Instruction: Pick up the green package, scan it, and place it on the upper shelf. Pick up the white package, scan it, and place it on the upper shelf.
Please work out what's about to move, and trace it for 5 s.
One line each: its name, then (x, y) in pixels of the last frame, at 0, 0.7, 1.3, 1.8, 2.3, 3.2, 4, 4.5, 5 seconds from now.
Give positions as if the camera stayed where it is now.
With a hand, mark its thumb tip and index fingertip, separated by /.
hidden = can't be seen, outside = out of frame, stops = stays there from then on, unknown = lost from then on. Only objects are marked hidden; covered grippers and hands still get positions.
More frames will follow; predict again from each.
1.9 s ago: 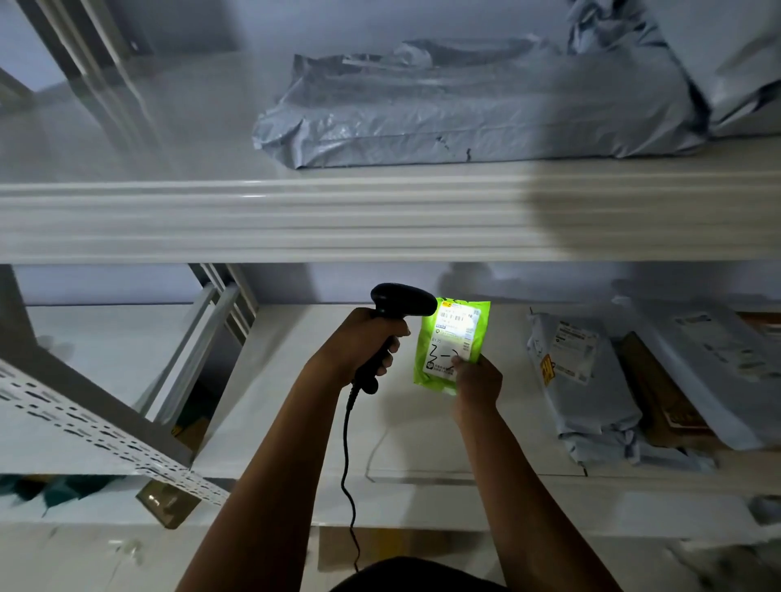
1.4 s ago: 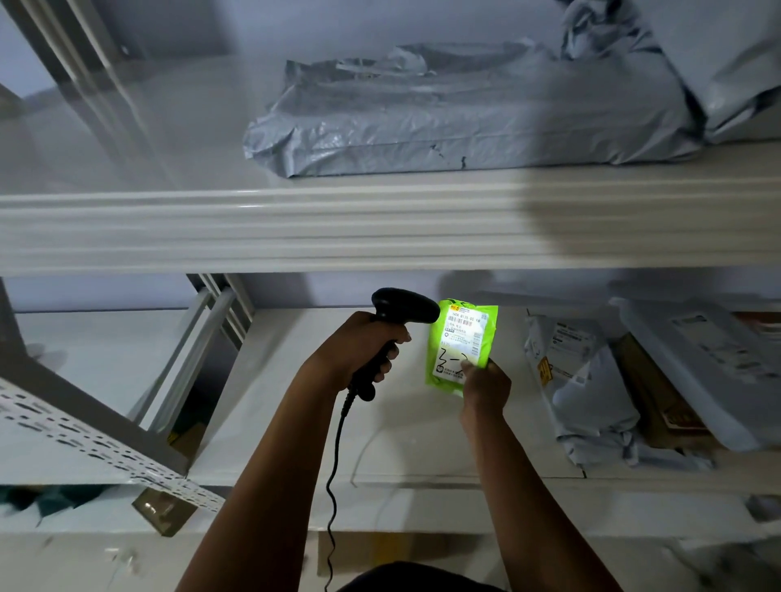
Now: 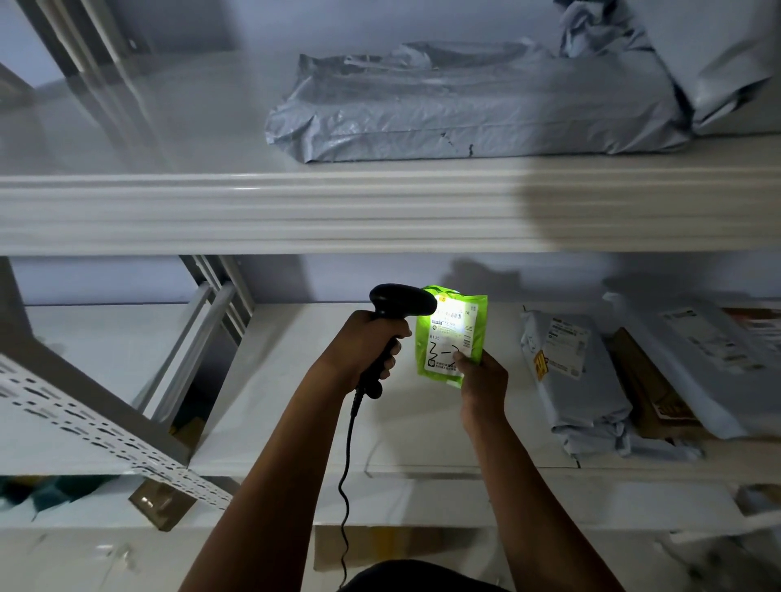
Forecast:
black corded barcode scanner: (388, 325) (401, 334) (379, 350) (360, 388) stops
bright green package: (451, 337) (458, 346) (452, 371) (424, 414) (473, 392) outside outside outside outside
left hand: (405, 333)/(399, 336) (415, 342)/(407, 346) (396, 366)/(390, 362) (379, 407)/(360, 394) (446, 390)/(449, 394) outside outside outside outside
right hand: (453, 359)/(453, 346) (455, 364)/(459, 354) (451, 385)/(454, 377) (422, 432)/(425, 421) (470, 414)/(475, 397) outside outside outside outside

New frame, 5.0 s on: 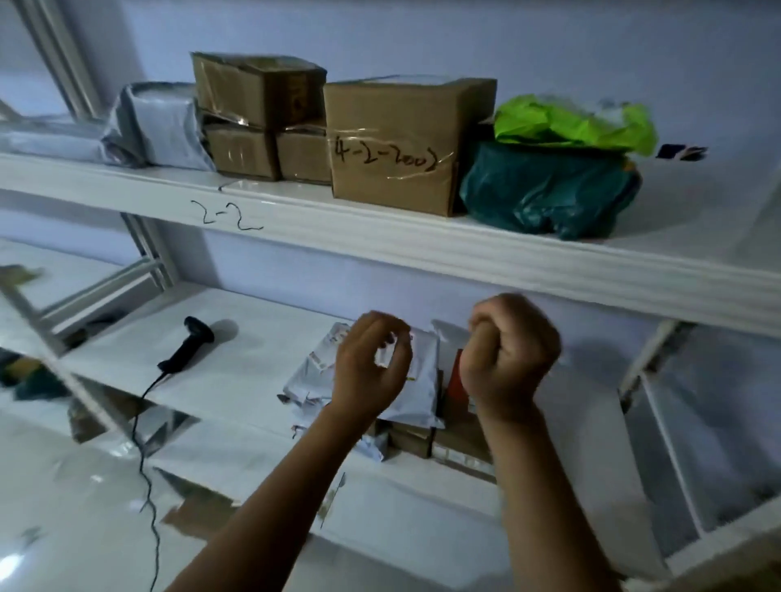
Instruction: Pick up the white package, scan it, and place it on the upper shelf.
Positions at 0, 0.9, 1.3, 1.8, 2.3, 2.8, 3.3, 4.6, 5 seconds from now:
black corded barcode scanner: (188, 344) (188, 344) (188, 344) (193, 335) (96, 301) (58, 308) (55, 311) (63, 334) (68, 334)
wide white mailer package: (384, 372) (275, 366) (238, 360) (237, 330) (174, 345) (155, 340) (151, 349) (149, 358) (167, 372)
left hand: (399, 329)/(407, 333) (232, 384)/(233, 398) (149, 375)/(158, 370) (185, 355)/(184, 348) (97, 304)/(99, 308) (56, 310)/(59, 317) (54, 314)/(51, 319) (58, 338)/(56, 341) (64, 338)/(59, 341)
right hand: (498, 311)/(475, 324) (283, 392)/(296, 392) (233, 374)/(258, 379) (225, 338)/(250, 345) (150, 367)/(182, 367) (124, 364)/(157, 363) (119, 373)/(155, 375) (110, 379)/(157, 383) (136, 396)/(168, 397)

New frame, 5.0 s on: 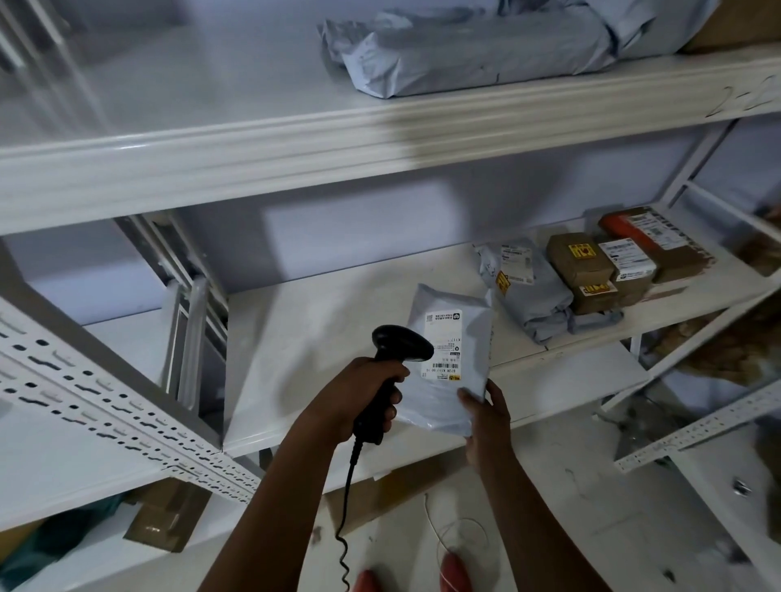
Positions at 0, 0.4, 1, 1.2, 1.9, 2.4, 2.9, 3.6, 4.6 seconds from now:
black corded barcode scanner: (388, 371) (355, 351) (343, 340) (354, 345) stops
wide white mailer package: (445, 359) (435, 354) (434, 362) (447, 361) (669, 309) outside outside outside outside
left hand: (404, 374)/(399, 381) (373, 366)/(370, 362) (352, 354)/(339, 338) (360, 369)/(344, 346) (632, 330)/(619, 322) outside/(779, 234) outside outside outside
right hand: (455, 394)/(472, 377) (451, 392)/(466, 373) (445, 395)/(462, 381) (459, 394)/(472, 382) (707, 364)/(708, 340) outside outside outside outside

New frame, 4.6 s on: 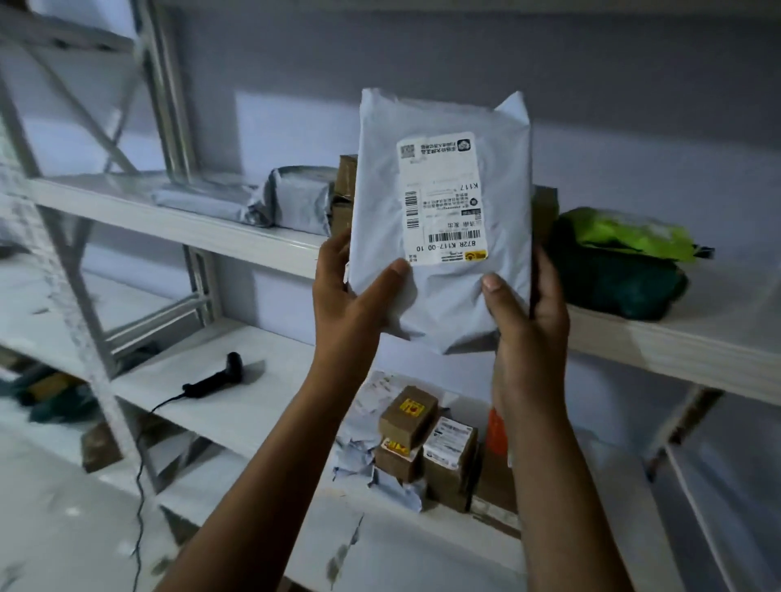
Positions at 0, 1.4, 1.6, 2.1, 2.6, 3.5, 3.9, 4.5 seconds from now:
wide white mailer package: (442, 220) (307, 204) (307, 205) (350, 192) stops
white mailer package with yellow edge marks: (364, 421) hidden hidden hidden (370, 415) (345, 393) (294, 377) (272, 409)
left hand: (402, 265)/(365, 233) (178, 152)/(189, 165) (179, 158)/(184, 168) (171, 207)/(175, 215) (322, 382)/(315, 388) (306, 389)/(303, 398) (228, 360)/(237, 369) (220, 379)/(223, 375)
right hand: (487, 277)/(524, 238) (220, 166)/(230, 160) (229, 174)/(229, 164) (247, 228)/(231, 213) (340, 374)/(348, 370) (335, 403)/(333, 414) (235, 369)/(250, 374) (206, 377)/(222, 395)

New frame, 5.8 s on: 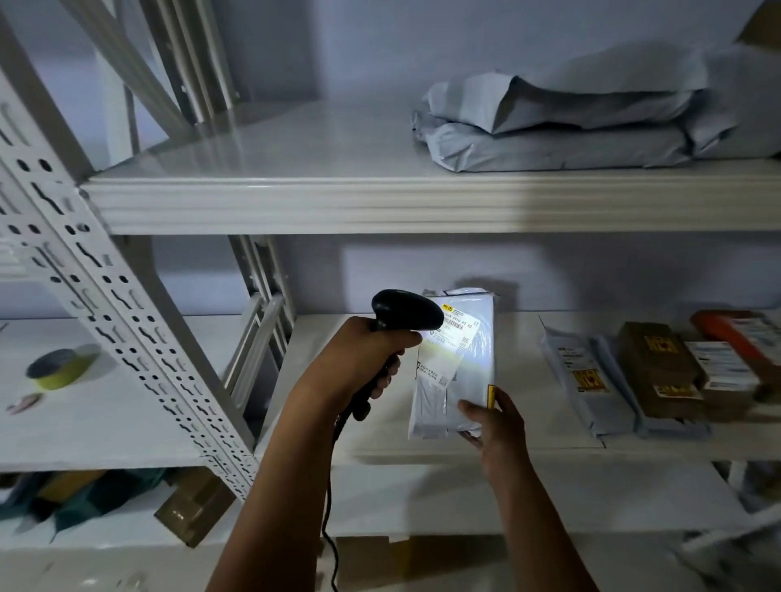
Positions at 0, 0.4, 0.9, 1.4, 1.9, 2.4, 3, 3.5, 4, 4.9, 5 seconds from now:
black corded barcode scanner: (390, 339) (391, 347) (385, 347) (401, 347) (409, 349) (408, 383) stops
white mailer package with yellow edge marks: (454, 363) (453, 365) (439, 361) (457, 363) (475, 373) (482, 401) (583, 388) outside outside outside outside
left hand: (414, 337)/(400, 354) (412, 345)/(397, 360) (406, 346)/(396, 360) (420, 347)/(410, 360) (434, 352)/(426, 355) (432, 403)/(412, 387) (545, 402)/(539, 390) outside outside outside outside
right hand: (456, 406)/(472, 387) (456, 411)/(471, 391) (449, 412)/(460, 386) (463, 412)/(481, 387) (480, 417)/(496, 396) (485, 432)/(492, 424) (587, 427)/(591, 416) outside outside outside outside

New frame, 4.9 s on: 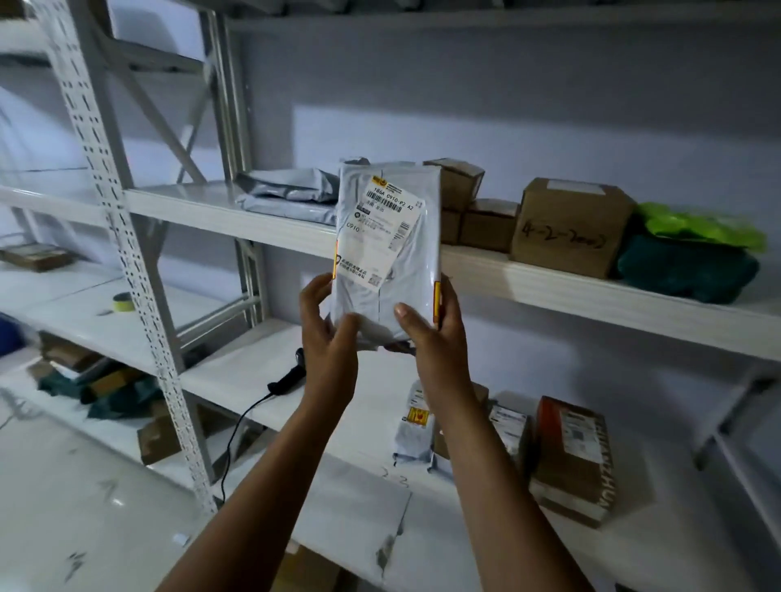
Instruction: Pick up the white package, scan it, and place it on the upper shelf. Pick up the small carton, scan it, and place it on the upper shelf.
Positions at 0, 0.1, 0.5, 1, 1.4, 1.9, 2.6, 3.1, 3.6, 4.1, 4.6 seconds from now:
black corded barcode scanner: (290, 375) (290, 375) (290, 375) (290, 375) (290, 375) (290, 375) (290, 375) (290, 375) (294, 358) (284, 350) (284, 350)
white mailer package with yellow edge marks: (387, 253) (367, 241) (302, 133) (376, 134) (396, 163) (390, 172) hidden hidden hidden hidden hidden
small brown carton with yellow sticker: (476, 397) (476, 397) (476, 397) (476, 397) (476, 397) (476, 397) (458, 393) (358, 350) (342, 363) (331, 360) (347, 362)
left hand: (354, 316)/(339, 281) (334, 291)/(321, 268) (269, 146)/(271, 144) (354, 124)/(354, 146) (382, 161)/(357, 156) (402, 277)/(384, 296) (450, 396)/(443, 406) (339, 366)/(346, 354) (297, 363)/(293, 355) (312, 335)/(314, 349) (321, 363)/(324, 346)
right hand: (397, 308)/(424, 275) (373, 286)/(419, 248) (298, 171)/(331, 131) (375, 135)/(411, 117) (414, 183)/(424, 155) (446, 283)/(431, 285) (462, 399)/(460, 401) (342, 349)/(344, 354) (338, 365)/(335, 367) (332, 377)/(316, 376) (346, 372)/(360, 366)

